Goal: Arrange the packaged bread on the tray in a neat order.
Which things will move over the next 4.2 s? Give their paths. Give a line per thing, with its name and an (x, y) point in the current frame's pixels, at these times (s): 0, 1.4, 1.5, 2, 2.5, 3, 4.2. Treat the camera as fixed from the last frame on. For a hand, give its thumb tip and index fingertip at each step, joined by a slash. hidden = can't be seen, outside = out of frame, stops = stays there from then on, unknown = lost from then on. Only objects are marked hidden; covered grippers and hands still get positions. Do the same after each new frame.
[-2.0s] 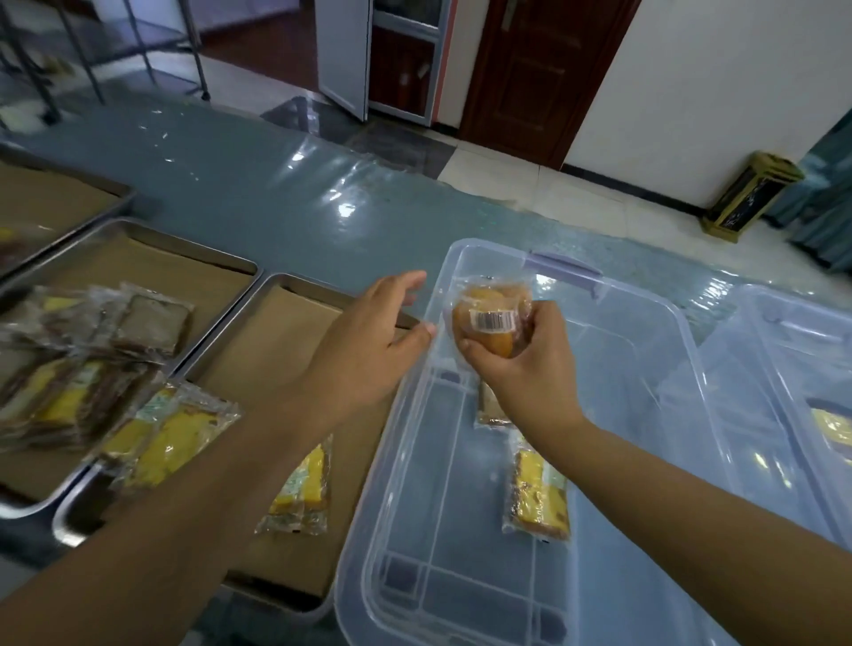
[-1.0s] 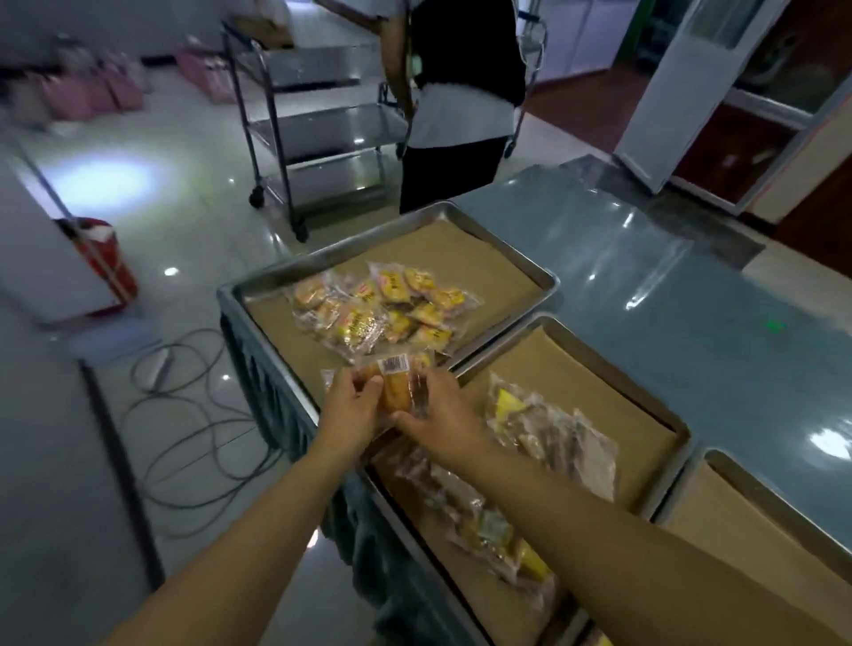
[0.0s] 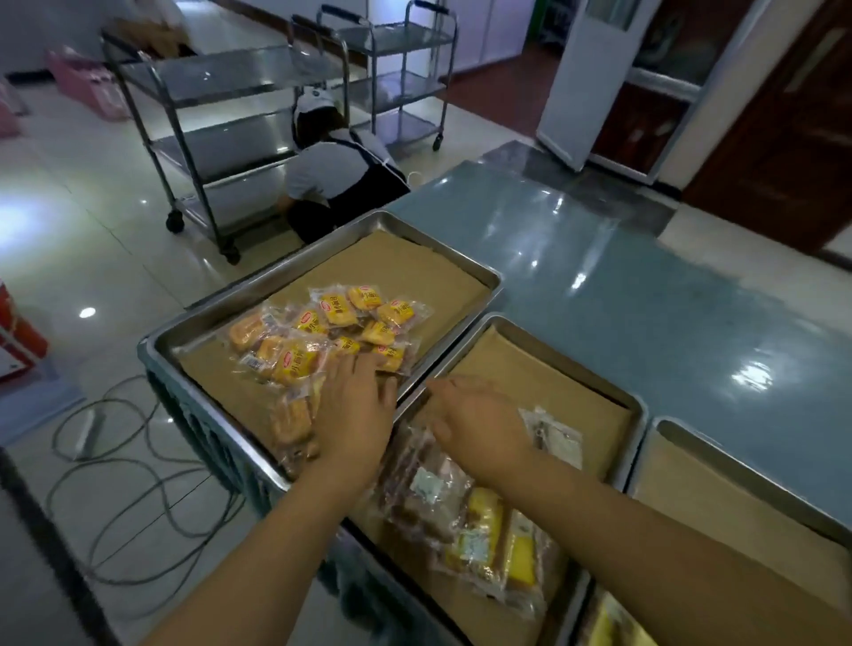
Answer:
packaged brown bread slice: outside outside outside outside outside outside (506, 514)
packaged yellow bread slice: outside outside outside outside outside outside (535, 584)
left hand: (387, 379)/(383, 362) outside outside outside outside outside (496, 523)/(491, 499)
right hand: (434, 415)/(423, 377) outside outside outside outside outside (536, 563)/(556, 545)

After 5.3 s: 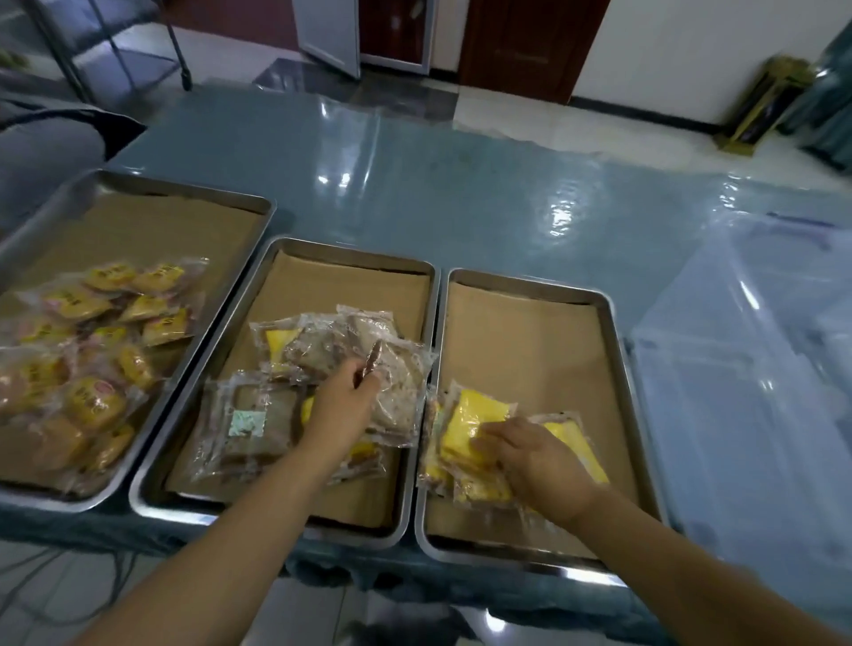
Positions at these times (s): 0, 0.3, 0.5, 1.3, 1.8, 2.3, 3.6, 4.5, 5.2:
packaged brown bread slice: (397, 389) (404, 384) (390, 341) (358, 259) (386, 276) (381, 285) (399, 297) stops
packaged yellow bread slice: (474, 426) (468, 432) (456, 406) stops
packaged brown bread slice: hidden hidden hidden hidden (303, 386) (303, 386) (328, 281) (344, 285) (341, 287)
packaged brown bread slice: (367, 354) (367, 354) (367, 354) (367, 354) (367, 354) (367, 354) (367, 354) (367, 354) (336, 360)
left hand: (378, 371)/(379, 365) (384, 366)/(386, 366) (367, 335)/(373, 340) (340, 276)/(341, 260) (373, 310)/(370, 267) (363, 308)/(369, 287) (312, 263)/(303, 250) (326, 296)/(338, 260) (282, 328)/(281, 343)
right hand: (498, 473)/(477, 447) (497, 426)/(469, 404) (441, 378)/(420, 362) (355, 366)/(345, 333) (394, 306)/(397, 279) (394, 303)/(397, 273) (364, 276)/(357, 266) (374, 307)/(374, 279) (348, 335)/(348, 334)

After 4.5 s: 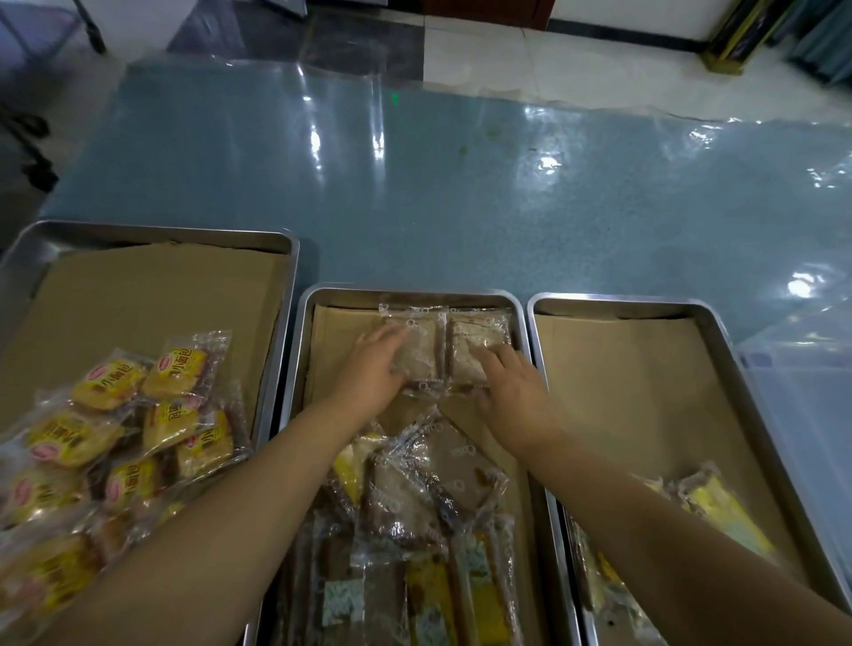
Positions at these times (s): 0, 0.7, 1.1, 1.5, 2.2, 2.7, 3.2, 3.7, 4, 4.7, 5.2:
packaged brown bread slice: (455, 466) (436, 458) (364, 363) (341, 348) stops
packaged brown bread slice: (397, 501) (397, 501) (397, 501) (397, 501) (397, 501) (419, 475) (489, 454) (483, 455) (474, 452) (483, 445) (483, 445)
packaged yellow bread slice: (346, 470) (346, 470) (346, 470) (346, 470) (346, 470) (346, 470) (346, 470) (346, 470) (396, 492) (515, 392) (596, 362)
left hand: (405, 371)/(412, 321) (367, 431)/(369, 450) (347, 378)/(321, 330) (345, 371)/(356, 316) (383, 398)/(386, 339) (407, 432)/(405, 388) (465, 490)/(488, 436) (459, 474)/(468, 417) (365, 458)/(343, 445) (516, 362)/(485, 329) (587, 423)/(597, 383)
right hand: (478, 387)/(470, 347) (456, 431)/(461, 435) (403, 373)/(396, 366) (417, 404)/(407, 357) (432, 432)/(434, 431) (443, 469)/(452, 478) (513, 460)/(521, 431) (504, 469)/(498, 428) (491, 466)/(483, 449) (546, 425)/(546, 401) (613, 376)/(614, 362)

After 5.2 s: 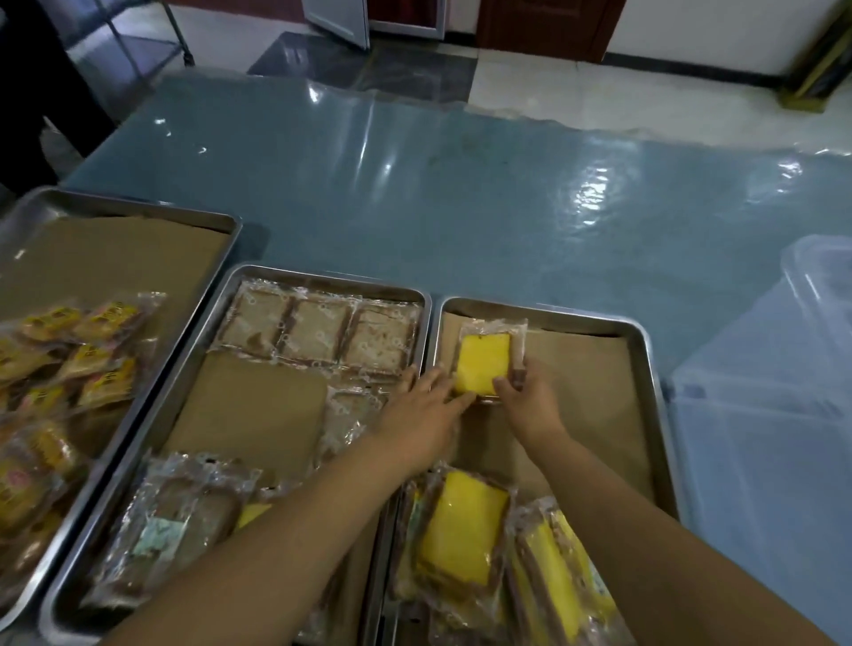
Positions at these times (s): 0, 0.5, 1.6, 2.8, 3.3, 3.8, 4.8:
packaged yellow bread slice: (463, 526) (463, 526) (478, 498) (543, 358) stops
packaged yellow bread slice: (586, 566) (586, 566) (586, 566) (586, 566) (586, 566) (600, 556) (622, 373)
left hand: (451, 419)/(474, 381) (452, 411)/(461, 371) (445, 412)/(464, 380) (509, 412)/(517, 360) (517, 416)/(525, 363) (575, 508)/(582, 473) (548, 400)/(563, 353)
right hand: (495, 378)/(507, 366) (484, 386)/(494, 353) (507, 452)/(506, 451) (534, 391)/(530, 354) (555, 409)/(561, 368) (619, 529)/(603, 506) (641, 385)/(645, 374)

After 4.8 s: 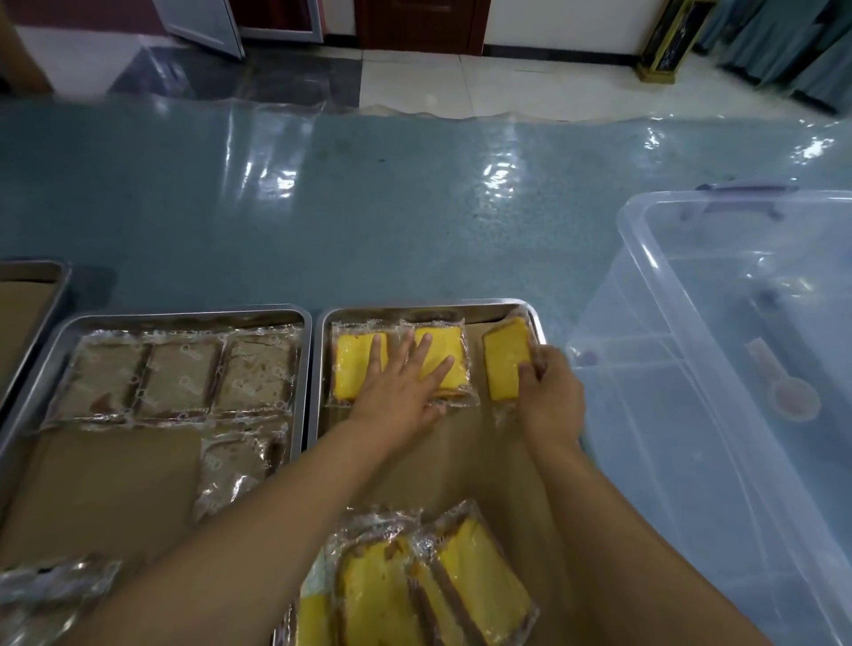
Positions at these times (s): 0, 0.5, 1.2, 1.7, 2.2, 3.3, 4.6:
packaged yellow bread slice: (482, 579) (482, 579) (482, 579) (479, 576) (493, 586) (521, 451) (535, 468)
packaged yellow bread slice: (438, 606) (438, 606) (438, 606) (438, 606) (438, 606) (438, 606) (448, 475)
left hand: (445, 398)/(450, 348) (440, 401)/(443, 353) (439, 406)/(443, 354) (458, 514)/(429, 521) (457, 526)/(447, 537) (490, 506)/(511, 462) (439, 460)/(437, 408)
right hand: (528, 364)/(531, 352) (493, 395)/(493, 352) (507, 400)/(504, 354) (490, 550)/(490, 523) (513, 568)/(503, 552) (512, 501)/(518, 446) (472, 497)/(479, 459)

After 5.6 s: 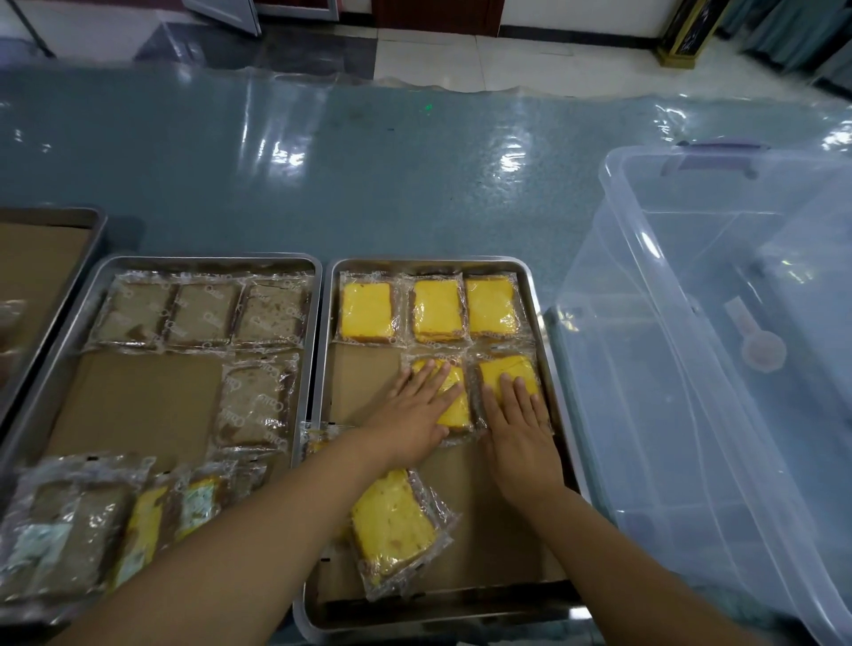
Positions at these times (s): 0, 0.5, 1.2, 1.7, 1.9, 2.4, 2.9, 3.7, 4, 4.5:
packaged yellow bread slice: (393, 522) (393, 522) (394, 426) (370, 403) (371, 400) (368, 393) (363, 397) stops
packaged brown bread slice: hidden hidden (406, 525) (406, 525) (406, 525) (406, 525) (400, 525) (147, 397) (166, 400) (175, 401)
left hand: (449, 422)/(462, 375) (388, 390)/(388, 398) (345, 377)/(350, 381) (381, 426)/(381, 371) (382, 421)/(385, 363) (395, 421)/(397, 363) (381, 466)/(380, 444) (119, 425)/(101, 366) (116, 426)/(136, 377) (165, 434)/(186, 380)
right hand: (486, 423)/(491, 379) (456, 458)/(442, 434) (429, 398)/(435, 407) (434, 402)/(425, 368) (426, 429)/(421, 381) (433, 438)/(427, 394) (409, 497)/(419, 497) (185, 405)/(179, 390) (214, 446)/(206, 418) (211, 438)/(202, 399)

